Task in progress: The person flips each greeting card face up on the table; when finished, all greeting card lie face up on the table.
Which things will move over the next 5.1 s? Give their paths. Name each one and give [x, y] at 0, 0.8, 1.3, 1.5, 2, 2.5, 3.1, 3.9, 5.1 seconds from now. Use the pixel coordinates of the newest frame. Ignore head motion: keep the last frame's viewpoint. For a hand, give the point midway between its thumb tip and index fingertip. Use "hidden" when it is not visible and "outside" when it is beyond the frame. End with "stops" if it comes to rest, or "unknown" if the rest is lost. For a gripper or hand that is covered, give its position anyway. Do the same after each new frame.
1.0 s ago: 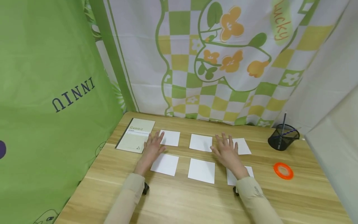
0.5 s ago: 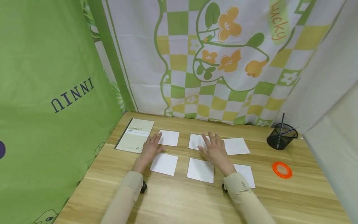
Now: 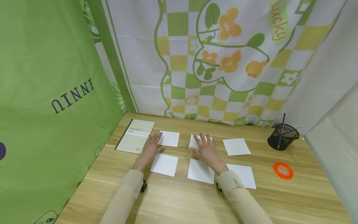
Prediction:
right hand: [195, 141] [186, 139] [182, 140] stops

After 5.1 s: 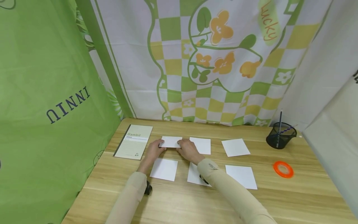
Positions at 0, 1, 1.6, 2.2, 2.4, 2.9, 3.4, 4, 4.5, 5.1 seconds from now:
right hand: [180, 145] [183, 143] [183, 142] [183, 141] [184, 141] [184, 140] [184, 139] [185, 142] stops

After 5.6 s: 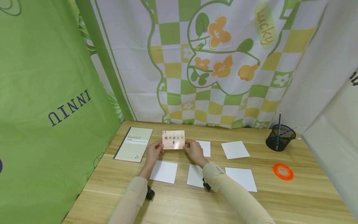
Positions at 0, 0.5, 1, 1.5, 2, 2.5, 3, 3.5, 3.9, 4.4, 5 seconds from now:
greeting card with pink front and white back: [173, 139] [173, 140] [172, 142] [172, 144] stops
left hand: [166, 142] [165, 143] [165, 144] [164, 145] [163, 146] [162, 147] [160, 148] [169, 145] [178, 141] [188, 145] [195, 149]
right hand: [186, 145] [186, 144] [185, 144] [184, 146] [183, 147] [183, 149] [184, 148] [186, 146] [192, 142] [197, 141] [203, 144]

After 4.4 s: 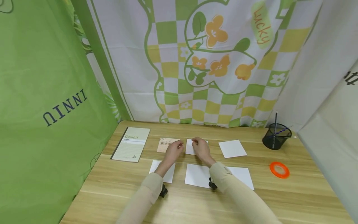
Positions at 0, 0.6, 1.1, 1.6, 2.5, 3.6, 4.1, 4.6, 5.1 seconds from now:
greeting card with dark purple front and white back: [191, 147] [191, 147] [191, 147] [197, 147] [198, 148] [198, 146] [197, 145] stops
left hand: [186, 144] [192, 148] [194, 151] [196, 152] [196, 150] [194, 148] [192, 148] [191, 144] [190, 143]
right hand: [195, 141] [201, 143] [204, 145] [204, 146] [207, 144] [209, 145] [209, 145] [208, 143] [208, 142]

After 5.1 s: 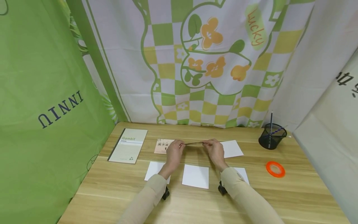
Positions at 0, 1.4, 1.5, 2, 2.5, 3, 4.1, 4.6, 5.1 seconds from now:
right hand: [205, 142] [205, 143] [205, 142] [206, 142] [206, 144] [206, 144] [207, 148] stops

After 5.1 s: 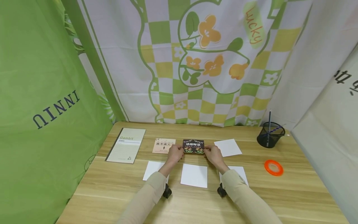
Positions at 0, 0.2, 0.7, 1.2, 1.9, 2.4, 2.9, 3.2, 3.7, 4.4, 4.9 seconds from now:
left hand: [185, 148] [185, 148] [186, 148] [186, 149] [189, 147] [200, 148] [209, 147] [213, 151] [221, 153] stops
right hand: [207, 148] [207, 148] [207, 148] [207, 149] [207, 150] [210, 147] [217, 145] [222, 143] [231, 143] [239, 147] [238, 145]

